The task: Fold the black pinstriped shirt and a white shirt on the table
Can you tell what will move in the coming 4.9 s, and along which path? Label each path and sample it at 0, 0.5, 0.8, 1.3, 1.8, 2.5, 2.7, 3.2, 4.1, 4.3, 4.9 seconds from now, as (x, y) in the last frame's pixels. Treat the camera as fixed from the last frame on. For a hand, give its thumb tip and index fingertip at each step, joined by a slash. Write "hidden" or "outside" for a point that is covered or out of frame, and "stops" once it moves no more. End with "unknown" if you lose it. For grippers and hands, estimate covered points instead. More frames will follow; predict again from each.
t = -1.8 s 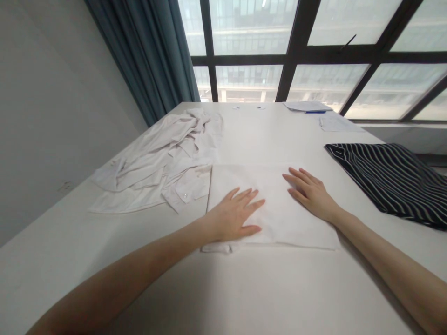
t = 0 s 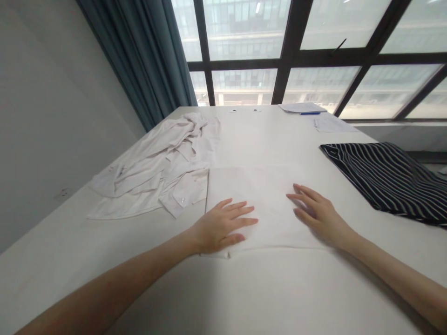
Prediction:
folded white shirt: (260, 206) (260, 206) (260, 209) (265, 230) (267, 230) (279, 257) (280, 260) (280, 261) (279, 263) (279, 263) (278, 257)
left hand: (246, 239)/(257, 223) (223, 197)/(228, 188) (208, 184)/(208, 175) (210, 179)/(216, 175) (214, 181)/(217, 176) (226, 221)/(238, 211) (232, 225)/(238, 212) (236, 233)/(246, 216) (241, 233)/(253, 219) (244, 231)/(251, 216) (233, 210)/(235, 201)
right hand: (296, 208)/(288, 196) (297, 176)/(298, 164) (298, 179)/(298, 175) (301, 181)/(293, 164) (303, 173)/(301, 167) (270, 201)/(265, 195) (275, 202)/(269, 200) (260, 218)/(256, 203) (263, 213)/(251, 210) (265, 213)/(250, 212) (277, 194)/(281, 192)

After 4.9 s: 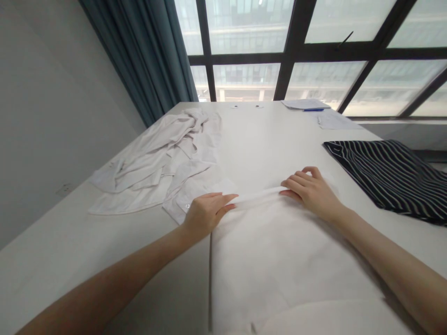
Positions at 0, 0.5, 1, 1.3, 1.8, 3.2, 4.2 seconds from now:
folded white shirt: (281, 256) (279, 252) (278, 251) (278, 249) (277, 246) (279, 252) (280, 250)
left hand: (235, 207)/(237, 198) (228, 195)/(230, 190) (233, 201)/(235, 192) (231, 197)/(230, 191) (220, 186)/(222, 182) (220, 188)/(227, 177) (217, 184)/(218, 195)
right hand: (280, 192)/(284, 190) (291, 189)/(296, 188) (290, 189)/(298, 184) (293, 187)/(303, 183) (303, 180)/(307, 185) (279, 190)/(281, 186) (249, 192)/(254, 190)

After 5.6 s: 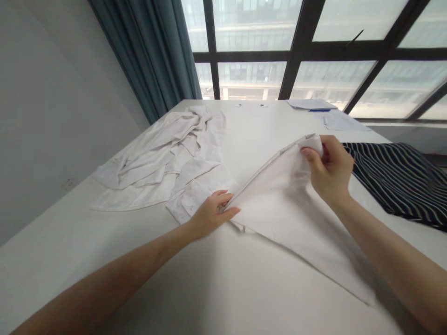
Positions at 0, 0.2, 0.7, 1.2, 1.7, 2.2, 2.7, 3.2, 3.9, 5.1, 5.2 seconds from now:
folded white shirt: (297, 212) (296, 212) (298, 212) (298, 212) (298, 212) (298, 211) (296, 211) (286, 228) (282, 229) (285, 231) (285, 231)
left hand: (238, 208)/(229, 214) (240, 209)/(236, 207) (241, 215)/(238, 191) (235, 202)/(234, 196) (239, 207)/(233, 205) (235, 201)/(230, 207) (231, 200)/(231, 197) (235, 219)/(240, 194) (230, 203)/(235, 186) (236, 216)/(239, 191) (236, 215)/(240, 192)
right hand: (304, 147)/(305, 146) (305, 148)/(304, 154) (311, 150)/(310, 162) (299, 155)/(300, 136) (302, 155)/(300, 151) (305, 149)/(307, 146) (297, 155)/(296, 154) (284, 164)/(283, 157) (269, 182)/(275, 181) (272, 185)/(265, 172) (272, 184)/(266, 173)

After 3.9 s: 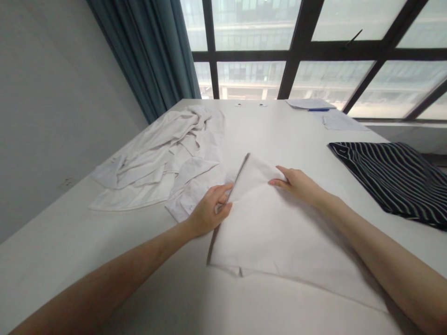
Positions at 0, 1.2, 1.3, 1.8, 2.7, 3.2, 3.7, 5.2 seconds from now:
folded white shirt: (281, 228) (284, 230) (284, 230) (284, 232) (274, 231) (271, 232) stops
left hand: (230, 203)/(234, 185) (235, 215)/(239, 191) (235, 215)/(239, 191) (231, 201)/(230, 178) (214, 173)/(212, 166) (229, 201)/(236, 186) (224, 195)/(236, 187) (216, 191)/(231, 187)
right hand: (268, 181)/(274, 180) (271, 184)/(264, 172) (271, 183)/(265, 173) (255, 175)/(257, 175) (272, 151)/(276, 163) (264, 192)/(259, 179) (260, 286)/(240, 244) (255, 306)/(246, 301)

